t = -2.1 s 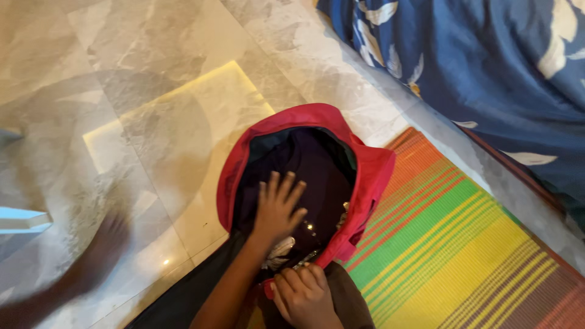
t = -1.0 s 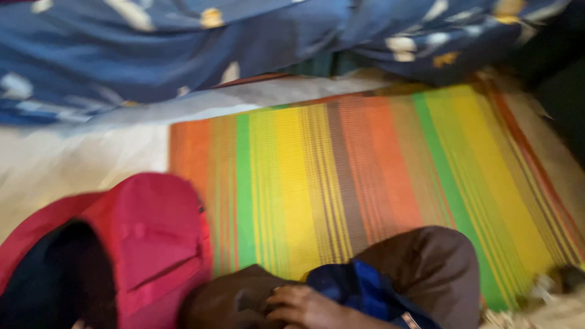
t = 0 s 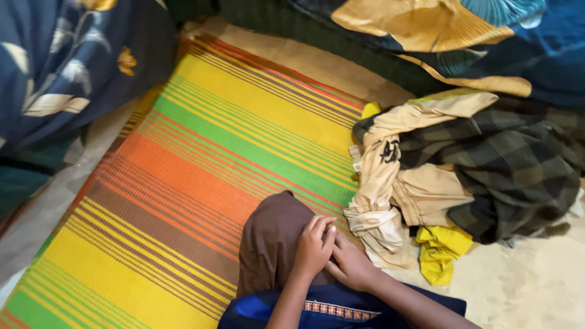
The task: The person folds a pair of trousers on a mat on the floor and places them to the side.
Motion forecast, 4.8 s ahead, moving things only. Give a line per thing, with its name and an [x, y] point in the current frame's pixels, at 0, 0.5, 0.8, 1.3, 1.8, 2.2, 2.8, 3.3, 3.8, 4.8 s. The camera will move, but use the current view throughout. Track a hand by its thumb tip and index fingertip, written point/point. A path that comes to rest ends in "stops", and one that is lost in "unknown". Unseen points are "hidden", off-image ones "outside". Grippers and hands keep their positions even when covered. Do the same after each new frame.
beige trousers: [430, 195] [431, 178] [448, 160] [437, 130] outside [192, 273] [192, 282] [204, 266] [197, 265] outside
left hand: [331, 227]/[333, 220] [335, 241]/[336, 234] [328, 242]/[330, 234] [309, 246]/[310, 239] [155, 325]/[156, 293] outside outside outside outside outside
right hand: [323, 264]/[321, 239] [416, 221]/[412, 199] [495, 136]/[502, 137] [374, 81]/[384, 50] outside [269, 251]/[226, 220] [326, 190]/[317, 178] [252, 159]/[242, 136] [328, 193]/[321, 183] unknown

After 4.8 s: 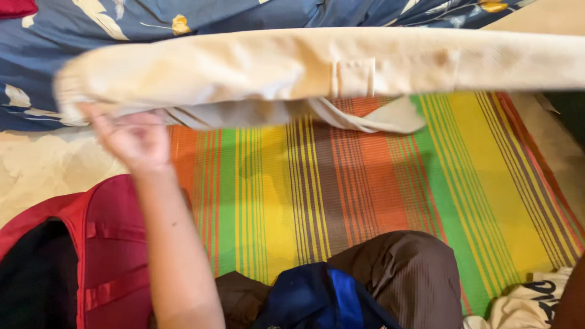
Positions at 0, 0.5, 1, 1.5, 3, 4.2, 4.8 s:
beige trousers: [292, 78] [296, 162] [287, 163] [290, 167] [287, 183] stops
left hand: [87, 109]/[108, 85] [190, 217]/[194, 218] [190, 223]/[195, 226] [209, 230]/[178, 238] [219, 235]/[205, 229] [313, 265]/[314, 237] [316, 265]/[315, 239]

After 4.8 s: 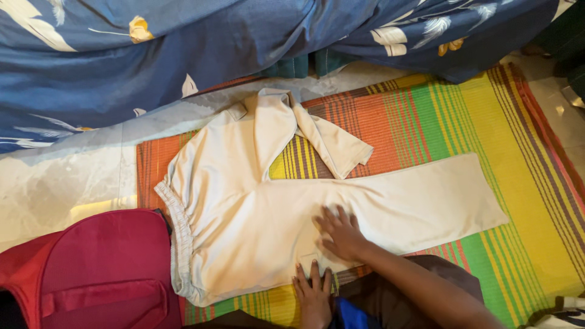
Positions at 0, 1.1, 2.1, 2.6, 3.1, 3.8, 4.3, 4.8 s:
left hand: [330, 295]/[327, 266] [356, 274]/[360, 251] [354, 272]/[357, 249] [355, 271]/[357, 249] [354, 271]/[357, 250] [357, 271]/[355, 247] stops
right hand: [322, 239]/[318, 213] [359, 198]/[361, 176] [395, 192]/[391, 179] [386, 184]/[399, 164] [397, 175]/[413, 160] [345, 218]/[343, 194] [373, 187]/[376, 167] [397, 172]/[408, 155]

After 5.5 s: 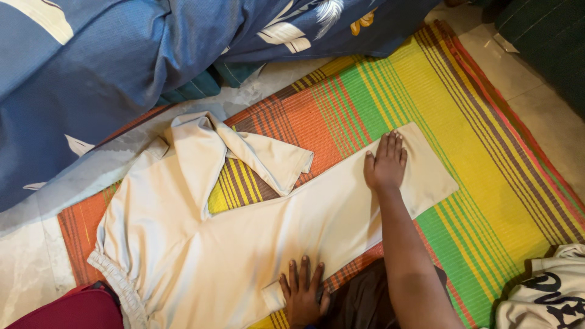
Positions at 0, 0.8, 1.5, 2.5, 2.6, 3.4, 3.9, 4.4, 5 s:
left hand: [326, 289]/[320, 263] [327, 291]/[320, 265] [327, 291]/[319, 266] [328, 292]/[321, 267] [328, 290]/[321, 267] outside outside/[230, 319] outside/[234, 313] outside/[260, 315]
right hand: [369, 153]/[387, 133] [377, 147]/[397, 127] [387, 185]/[402, 160] [410, 182]/[430, 164] [387, 194]/[407, 173] [300, 314]/[288, 278] [303, 315]/[288, 280] stops

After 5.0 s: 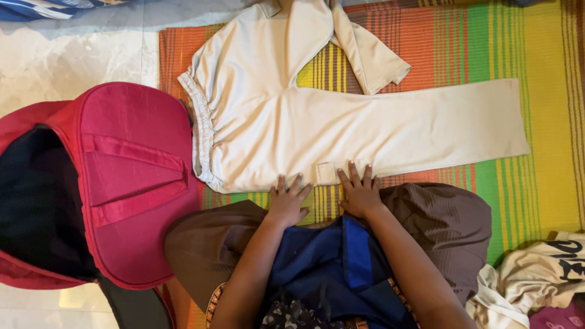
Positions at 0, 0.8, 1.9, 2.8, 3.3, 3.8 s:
left hand: [308, 210]/[310, 183] [313, 196]/[311, 171] [259, 145]/[246, 135] [249, 133]/[232, 120] [250, 135]/[238, 123] [262, 135]/[249, 121]
right hand: [339, 204]/[340, 169] [314, 191]/[316, 165] [311, 203]/[312, 162] [330, 214]/[315, 162] stops

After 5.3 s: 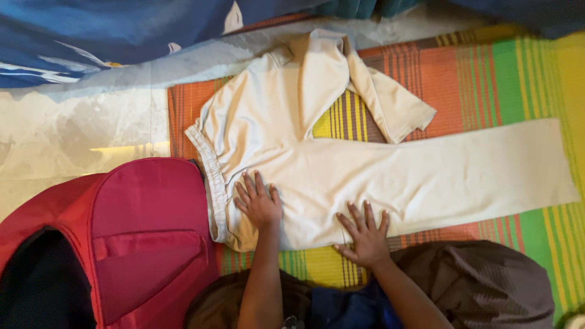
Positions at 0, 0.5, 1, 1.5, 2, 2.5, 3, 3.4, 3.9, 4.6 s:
beige trousers: [335, 167] [335, 167] [330, 162] [341, 181] [335, 185] [337, 183] [348, 195] [360, 191] [358, 188] [369, 190]
left hand: [272, 188]/[255, 173] [293, 172]/[281, 163] [383, 126]/[377, 130] [346, 247]/[344, 244] [335, 246]/[329, 244] [367, 286]/[364, 281] [306, 188]/[290, 168] [252, 180]/[249, 180] [269, 208]/[268, 209] [268, 226]/[269, 224]
right hand: [334, 247]/[339, 215] [337, 244]/[343, 217] [348, 245]/[345, 224] [343, 244]/[347, 216] [346, 270]/[348, 240] [353, 259]/[350, 245] [406, 324]/[383, 279] [475, 267]/[478, 226] [480, 224]/[500, 188] [539, 192]/[574, 170]

